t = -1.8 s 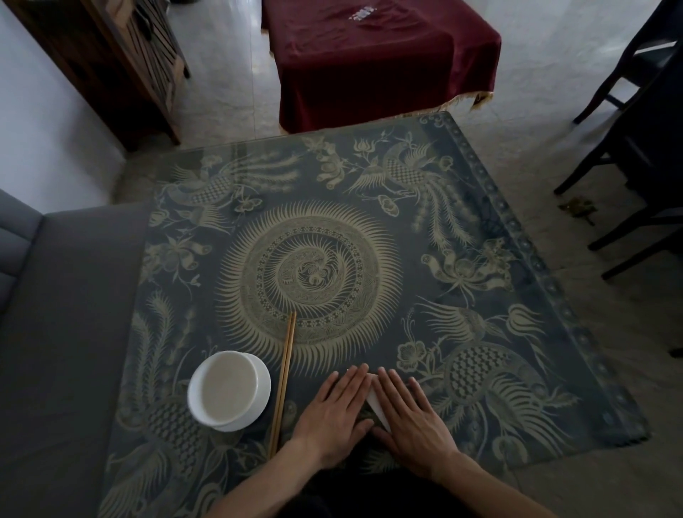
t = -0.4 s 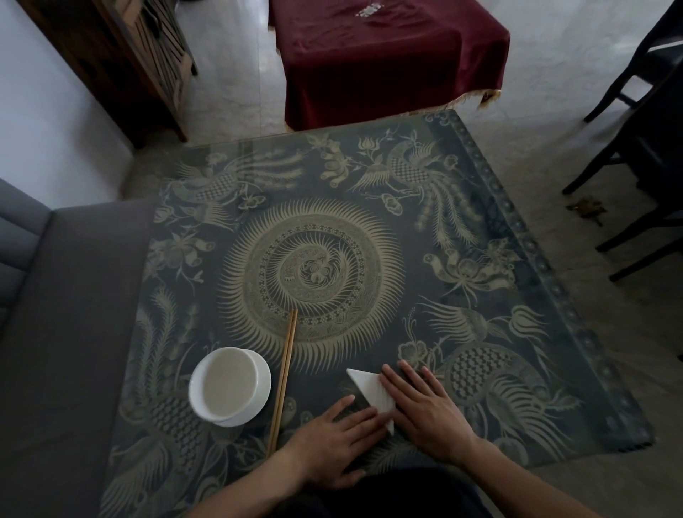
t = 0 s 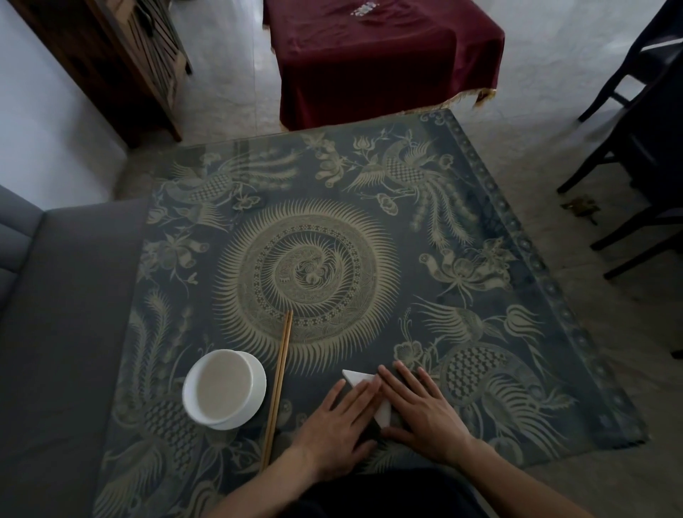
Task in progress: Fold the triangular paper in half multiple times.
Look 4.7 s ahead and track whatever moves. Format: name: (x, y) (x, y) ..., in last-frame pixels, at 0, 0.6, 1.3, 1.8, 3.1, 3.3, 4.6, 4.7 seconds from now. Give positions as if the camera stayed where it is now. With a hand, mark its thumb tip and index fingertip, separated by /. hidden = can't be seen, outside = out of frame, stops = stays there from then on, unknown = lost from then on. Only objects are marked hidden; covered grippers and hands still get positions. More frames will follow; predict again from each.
white triangular folded paper: (374, 389) (372, 387) (380, 400) (381, 401) (375, 400) (377, 406) (368, 394) (369, 395)
left hand: (370, 443)/(373, 394) (379, 442)/(379, 391) (382, 423)/(375, 379) (378, 422)/(370, 381) (368, 387)/(359, 359) (368, 391)/(357, 373) (354, 407)/(358, 404) (355, 408)/(358, 404)
right hand: (382, 430)/(381, 377) (381, 429)/(391, 365) (381, 425)/(390, 368) (381, 425)/(388, 369) (379, 399)/(386, 380) (378, 398)/(384, 376) (391, 404)/(391, 399) (391, 404)/(391, 401)

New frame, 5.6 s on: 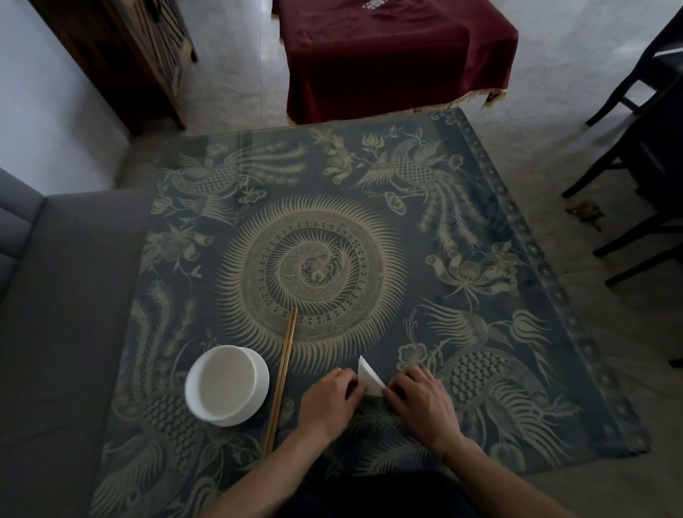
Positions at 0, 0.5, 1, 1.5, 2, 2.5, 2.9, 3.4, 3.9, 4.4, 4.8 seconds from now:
white triangular folded paper: (369, 379) (369, 379) (372, 379) (367, 364) (367, 373) (365, 365) (363, 362) (367, 369) (370, 376) (375, 379) (372, 382)
left hand: (365, 380)/(354, 386) (366, 375)/(353, 383) (365, 374)/(353, 381) (371, 407)/(375, 380) (359, 428)/(359, 388) (380, 418)/(383, 376) (362, 397)/(365, 365) (360, 419)/(362, 380) (356, 418)/(360, 381) (361, 411)/(367, 381) (365, 368)/(371, 347)
right hand: (386, 391)/(394, 394) (386, 394)/(396, 394) (388, 400)/(389, 379) (380, 436)/(380, 388) (381, 438)/(379, 390) (379, 433)/(380, 388) (382, 435)/(381, 389) (379, 431)/(377, 388) (392, 432)/(389, 389) (384, 404)/(391, 391) (379, 390)/(387, 386)

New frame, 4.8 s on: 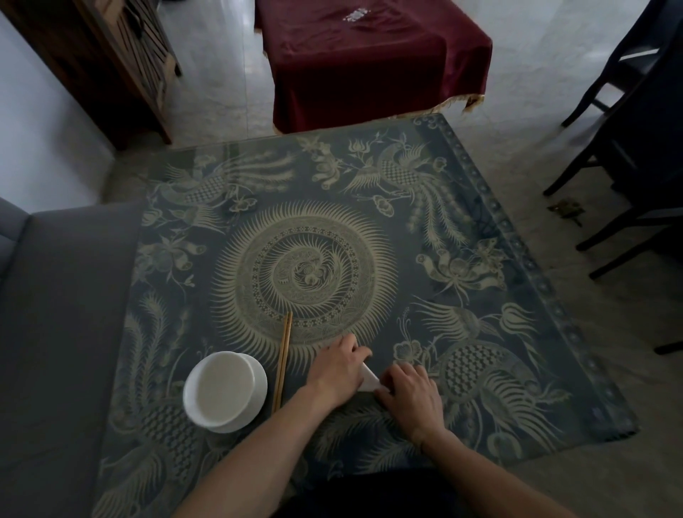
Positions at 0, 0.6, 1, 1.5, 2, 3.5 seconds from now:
white triangular folded paper: (369, 380) (368, 382) (370, 376) (363, 366) (341, 384) (303, 376)
left hand: (362, 367)/(367, 346) (359, 367)/(358, 361) (359, 373)/(362, 365) (349, 363)/(356, 358) (335, 367)/(336, 357) (300, 384)/(296, 390)
right hand: (377, 388)/(384, 384) (376, 386)/(380, 378) (378, 381)/(382, 377) (377, 348)/(366, 349) (342, 376)/(343, 373) (313, 370)/(316, 371)

